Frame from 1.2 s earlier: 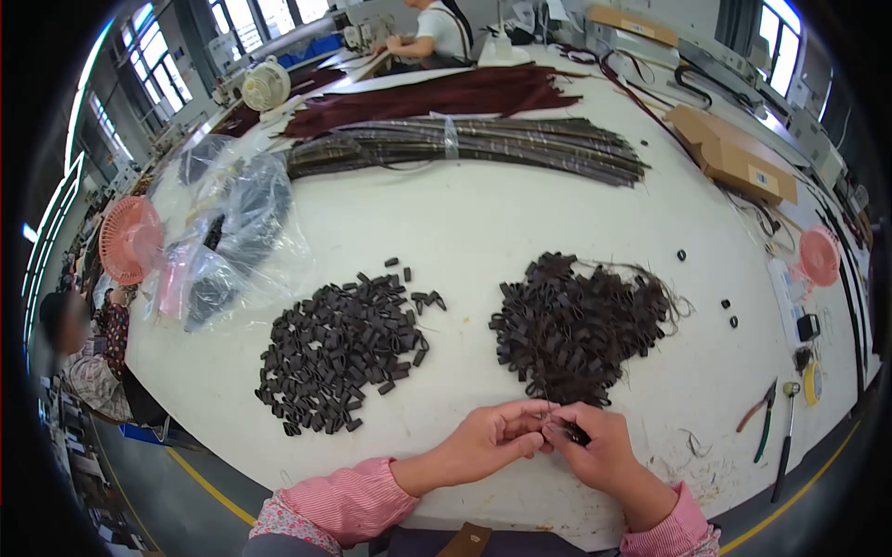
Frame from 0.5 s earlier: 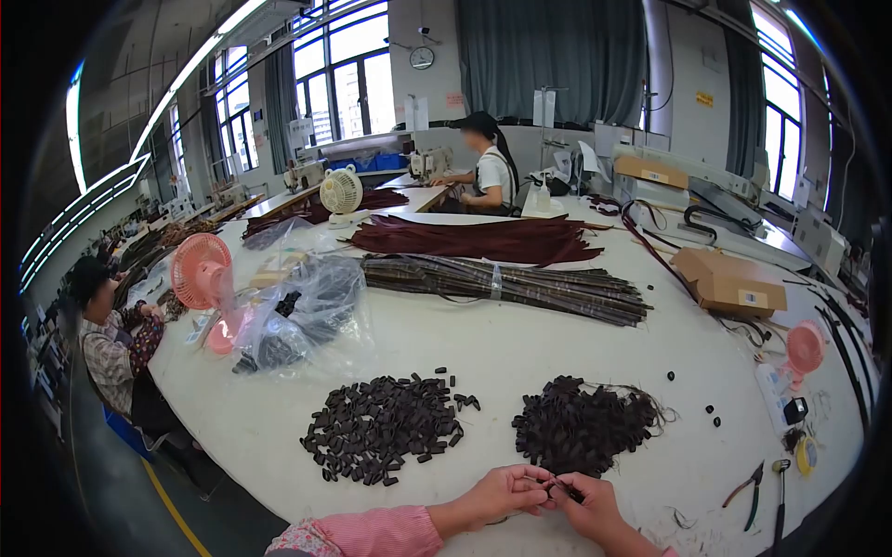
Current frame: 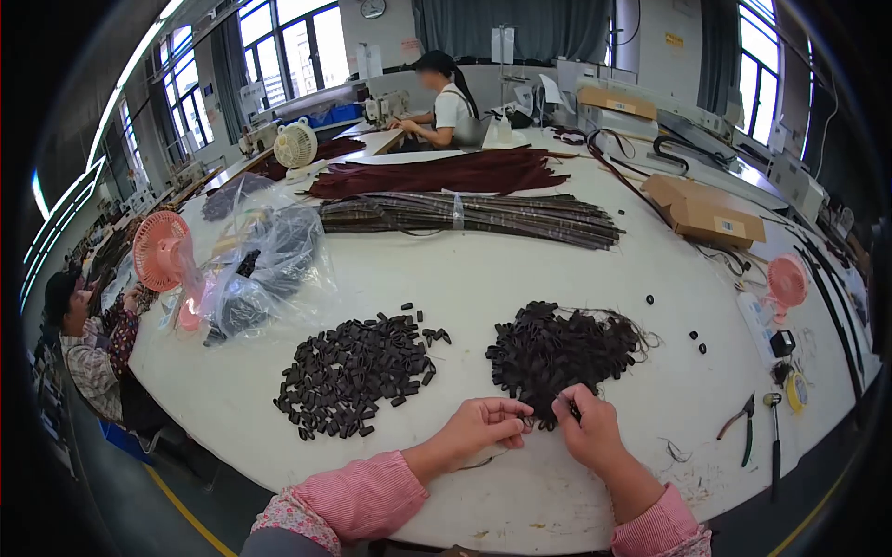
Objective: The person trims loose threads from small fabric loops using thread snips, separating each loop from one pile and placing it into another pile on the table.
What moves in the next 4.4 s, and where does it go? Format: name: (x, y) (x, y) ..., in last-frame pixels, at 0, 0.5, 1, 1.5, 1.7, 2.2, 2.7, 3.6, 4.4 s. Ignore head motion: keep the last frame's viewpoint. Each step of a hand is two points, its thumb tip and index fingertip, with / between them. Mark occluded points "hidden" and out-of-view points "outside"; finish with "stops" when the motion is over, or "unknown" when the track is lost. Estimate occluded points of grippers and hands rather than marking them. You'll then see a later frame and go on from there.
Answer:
black thread snips: (573, 409) (550, 421) (575, 405) (556, 420) (551, 424) (546, 423) (561, 417) (559, 413) (565, 407)
left hand: (524, 423)/(533, 412) (525, 420)/(531, 403) (524, 433)/(536, 424) (520, 426)/(531, 398) (521, 427)/(533, 399) (523, 428)/(536, 401) (524, 425)/(537, 399) (522, 418)/(532, 391) (524, 424)/(533, 387)
right hand: (559, 405)/(567, 401) (533, 428)/(533, 415) (561, 405)/(565, 399) (545, 420)/(546, 410) (540, 427)/(539, 417) (537, 428)/(538, 418) (544, 419)/(544, 407) (543, 417)/(546, 406) (549, 411)/(551, 398)

